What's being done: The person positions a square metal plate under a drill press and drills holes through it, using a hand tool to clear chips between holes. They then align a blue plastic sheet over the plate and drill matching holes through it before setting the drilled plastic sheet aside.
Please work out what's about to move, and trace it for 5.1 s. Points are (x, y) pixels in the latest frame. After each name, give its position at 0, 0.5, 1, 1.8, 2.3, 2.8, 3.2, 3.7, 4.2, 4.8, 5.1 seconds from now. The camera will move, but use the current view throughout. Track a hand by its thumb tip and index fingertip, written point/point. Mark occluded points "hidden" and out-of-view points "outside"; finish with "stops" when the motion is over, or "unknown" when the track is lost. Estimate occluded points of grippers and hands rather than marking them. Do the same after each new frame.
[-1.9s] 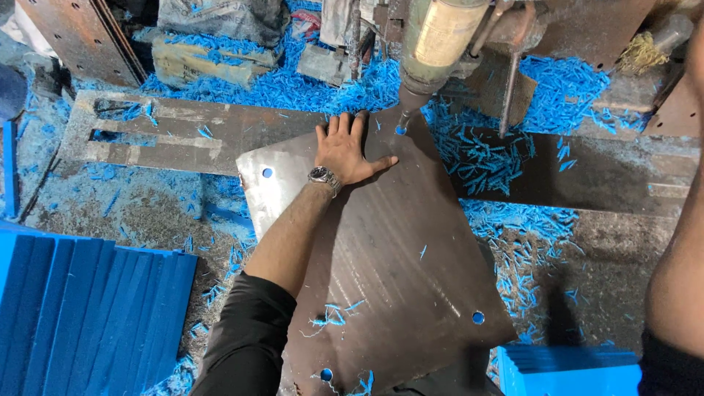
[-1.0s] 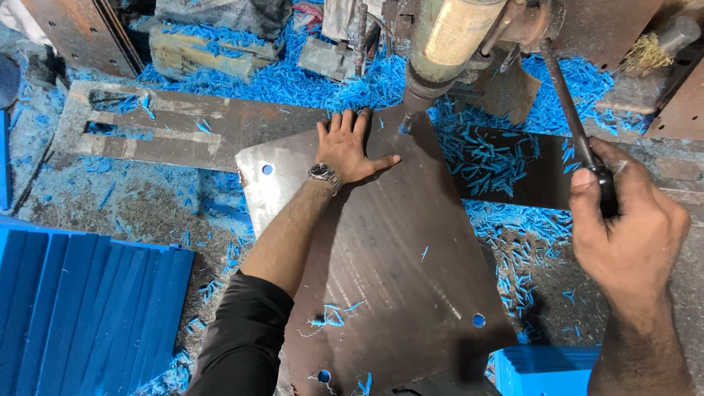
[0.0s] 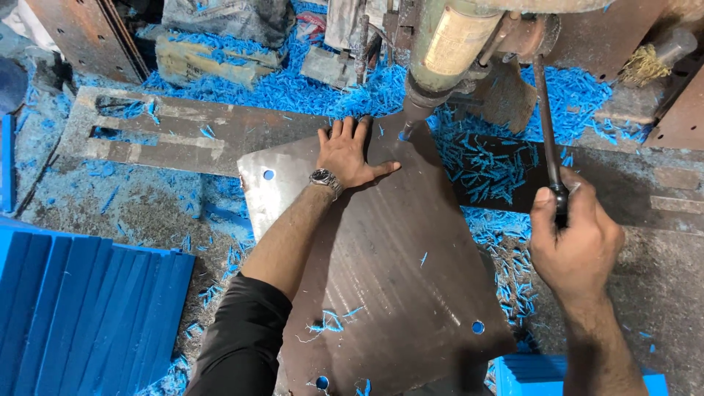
drill press feed lever: (548, 134) (544, 132) (541, 135) (534, 132) (531, 131) (528, 132) (523, 133) (519, 130) (515, 127) (514, 119) (513, 118)
right hand: (546, 195)/(564, 174) (542, 194)/(559, 174) (536, 195)/(552, 176) (523, 189)/(535, 180) (514, 189)/(528, 186) (510, 190)/(529, 193) (503, 187)/(520, 185) (492, 183)/(512, 185) (489, 177)/(509, 178) (486, 171)/(511, 164) (481, 169)/(508, 164)

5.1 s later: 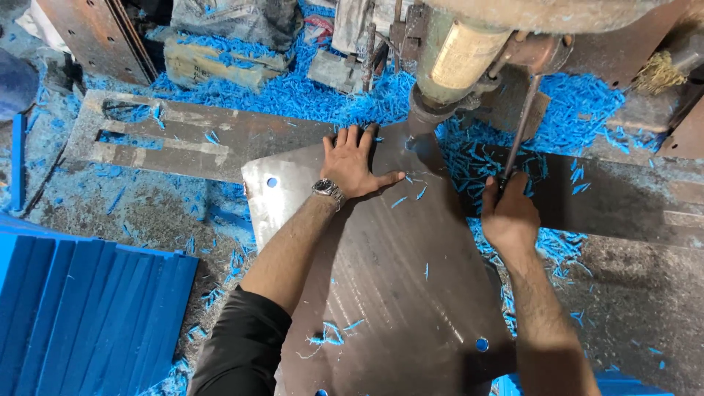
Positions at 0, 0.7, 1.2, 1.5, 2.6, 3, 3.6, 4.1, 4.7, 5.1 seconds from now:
drill press feed lever: (520, 131) (516, 125) (514, 121) (513, 119) (505, 108) (506, 102) (504, 97) (501, 96) (498, 94) (506, 105)
right hand: (486, 184)/(514, 179) (488, 167)/(511, 162) (487, 163)/(506, 160) (486, 158)/(506, 153) (477, 133)/(509, 126) (481, 124)/(509, 115) (481, 109)/(512, 103) (485, 108)/(515, 90) (488, 99)/(509, 81) (506, 90)/(499, 82)

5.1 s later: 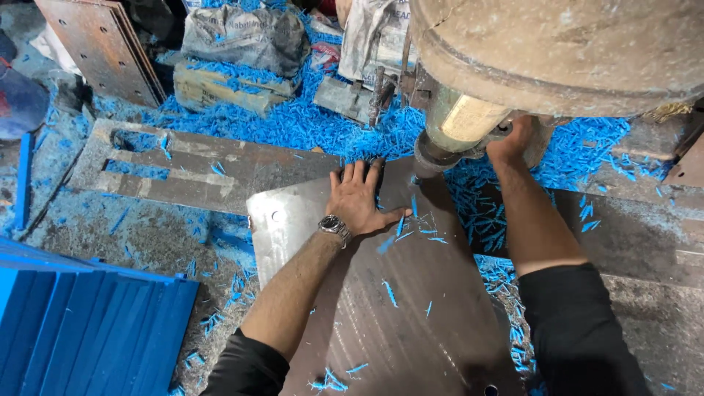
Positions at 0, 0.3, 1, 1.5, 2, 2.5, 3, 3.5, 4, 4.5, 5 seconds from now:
brown metal plate with corner holes: (383, 303) (383, 303) (383, 302) (379, 309) (380, 317) (379, 316) (370, 311) (373, 311) (383, 316) (384, 304) (380, 303)
drill press feed lever: (519, 134) (528, 146) (559, 186) (544, 147) stops
left hand: (403, 213)/(379, 159) (407, 214)/(381, 159) (410, 213)/(379, 158) (410, 224)/(380, 165) (414, 231)/(383, 177) (417, 230)/(386, 176) (405, 221)/(375, 178) (390, 208)/(366, 168) (262, 220)/(263, 200) (259, 209)/(264, 230) (250, 209)/(259, 219)
right hand: (518, 118)/(510, 110) (533, 107)/(512, 86) (552, 243)/(562, 255) outside (520, 336)/(518, 326) outside/(507, 393) outside outside outside/(517, 392) outside/(524, 393) outside

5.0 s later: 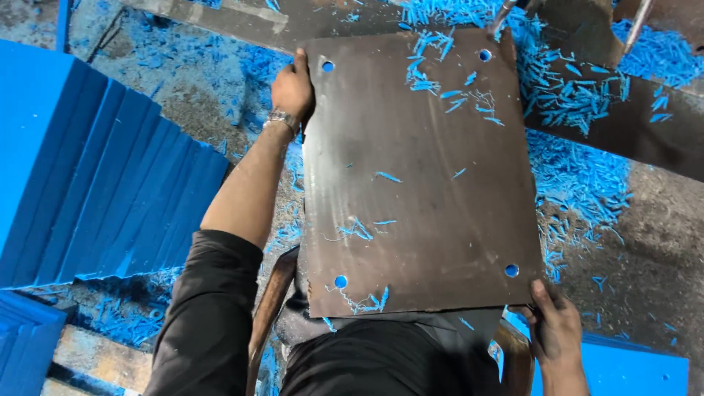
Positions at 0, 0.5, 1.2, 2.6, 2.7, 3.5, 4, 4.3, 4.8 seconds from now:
brown metal plate with corner holes: (418, 171) (420, 164) (407, 157) (355, 150) (349, 148) (362, 132) (359, 135) (354, 137) (348, 152)
left hand: (300, 53)/(303, 77) (310, 242)/(280, 254) (316, 316)/(296, 296) (267, 99)/(249, 98) (264, 90)/(245, 88) (264, 206)/(256, 209) (273, 211)/(259, 210) (250, 184)/(240, 210) (235, 172)/(238, 169)
right hand: (539, 286)/(530, 281) (528, 310)/(546, 273) (526, 303)/(543, 270) (381, 289)/(383, 294) (376, 273)/(388, 289) (494, 149)/(487, 153) (506, 144)/(491, 158) (507, 138)/(494, 156) (491, 221)/(467, 229)

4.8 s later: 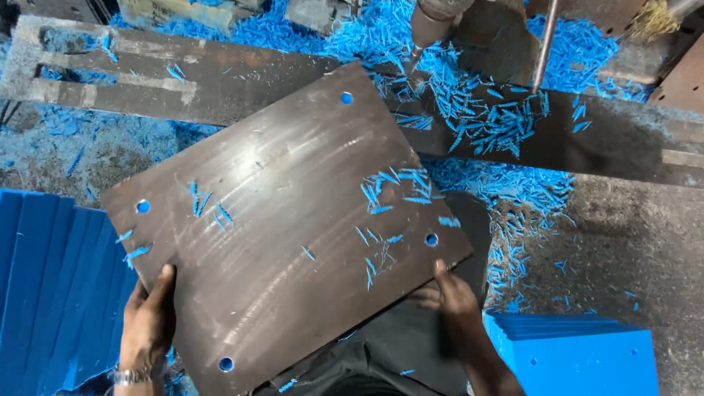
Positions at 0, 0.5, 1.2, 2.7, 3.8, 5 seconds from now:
brown metal plate with corner holes: (286, 223) (303, 210) (309, 205) (304, 209) (313, 204) (328, 197)
left hand: (165, 275)/(171, 265) (183, 253)/(182, 245) (209, 284)/(204, 280) (213, 282)/(204, 278) (215, 278)/(212, 267) (205, 247)/(211, 240)
right hand: (440, 266)/(422, 271) (446, 255)/(425, 268) (482, 233)/(486, 235) (519, 206)/(524, 197) (455, 230)/(481, 201) (456, 276)/(481, 212)

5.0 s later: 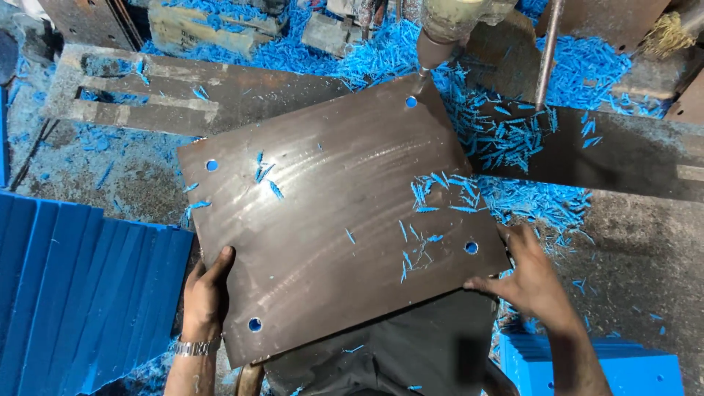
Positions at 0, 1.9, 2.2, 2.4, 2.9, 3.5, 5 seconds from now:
drill press feed lever: (548, 53) (548, 53) (585, 52) (623, 52) (590, 75) (584, 76) (571, 78)
left hand: (224, 255)/(230, 249) (402, 127)/(370, 83) (406, 124)/(367, 79) stops

